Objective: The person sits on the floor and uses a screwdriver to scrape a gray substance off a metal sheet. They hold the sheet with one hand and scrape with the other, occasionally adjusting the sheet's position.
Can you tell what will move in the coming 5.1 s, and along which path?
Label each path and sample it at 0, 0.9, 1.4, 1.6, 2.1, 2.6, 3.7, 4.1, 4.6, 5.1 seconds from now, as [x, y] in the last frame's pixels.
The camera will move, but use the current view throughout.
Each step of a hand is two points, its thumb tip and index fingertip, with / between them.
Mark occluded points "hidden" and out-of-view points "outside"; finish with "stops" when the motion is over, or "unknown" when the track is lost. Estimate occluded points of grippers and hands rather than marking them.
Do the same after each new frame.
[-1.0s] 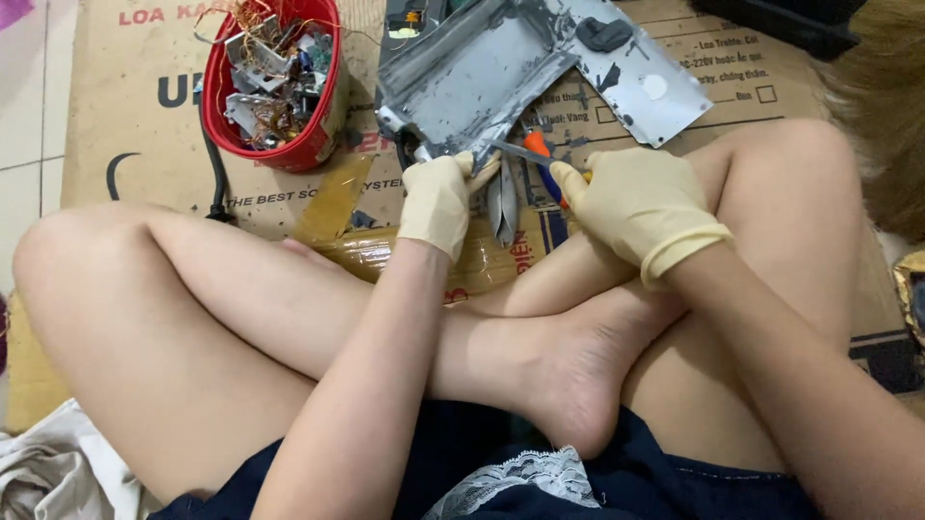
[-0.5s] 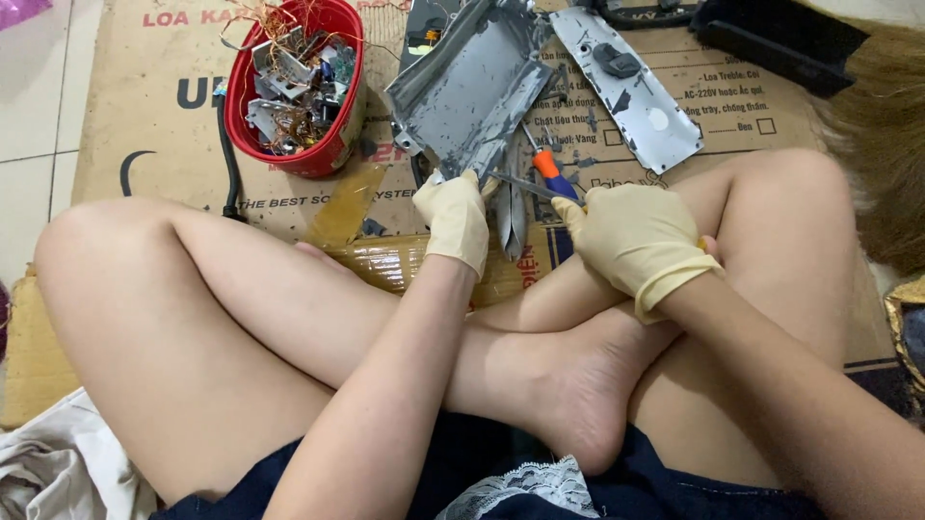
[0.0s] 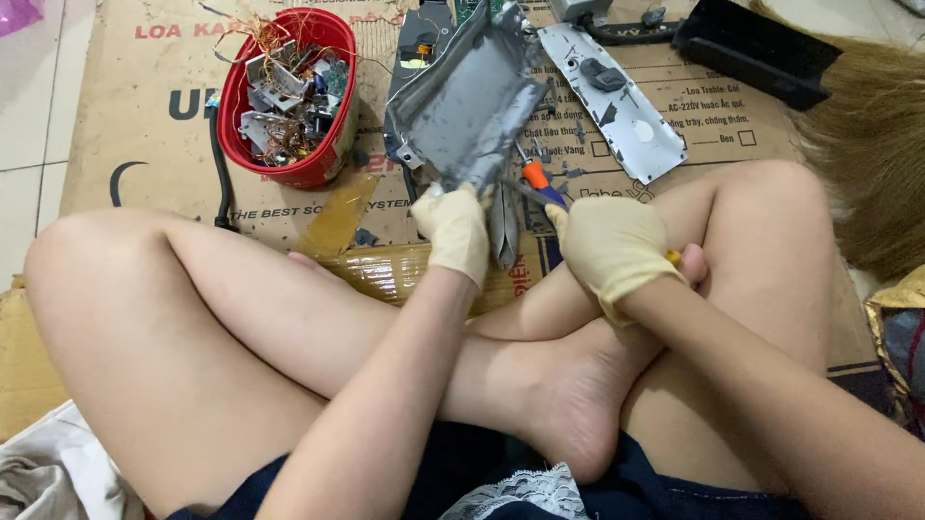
gray-coated metal casing tray: [465, 98] [457, 107] [454, 113] [457, 111] [460, 112] [463, 122] [470, 124] [470, 125] [476, 128] [473, 118]
knife with yellow handle: [575, 215] [554, 208] [548, 208] [549, 211] [548, 208] [549, 212] [537, 218] [539, 219] [541, 232] [559, 180]
left hand: [470, 184]/[454, 175] [450, 199]/[432, 216] [459, 186]/[434, 205] [465, 183]/[437, 210] [430, 205]/[436, 216] [467, 185]/[451, 208] [449, 212]/[453, 209] [451, 210]/[455, 206] [452, 212]/[455, 209] [456, 189]/[447, 200]
right hand: [551, 213]/[587, 234] [549, 207]/[556, 250] [547, 227]/[551, 238] [546, 245]/[561, 230] [549, 215]/[564, 221] [561, 214]/[577, 225] [529, 210]/[547, 231] [529, 222]/[542, 242] [520, 219]/[542, 245] [556, 190]/[546, 196]

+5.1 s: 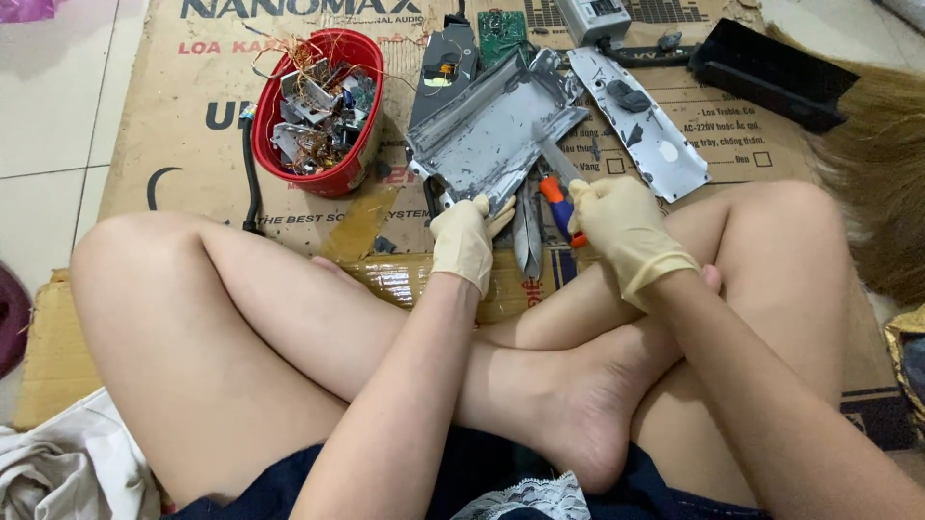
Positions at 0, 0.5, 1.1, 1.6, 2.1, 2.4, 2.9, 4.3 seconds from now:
knife with yellow handle: [582, 192] [641, 205] [581, 213] [577, 228] [576, 236] [618, 199] [592, 229] [584, 237]
left hand: [478, 199]/[469, 209] [480, 196]/[467, 208] [479, 199]/[475, 216] [493, 203]/[475, 216] [481, 206]/[467, 210] [478, 190]/[453, 196] [470, 185]/[447, 195] [470, 198]/[465, 216]
right hand: [579, 202]/[568, 208] [603, 164]/[608, 174] [576, 207]/[577, 241] [577, 257]/[595, 263] [570, 242]/[583, 272] [609, 166]/[612, 213] [572, 234]/[568, 222] [561, 229]/[557, 234]

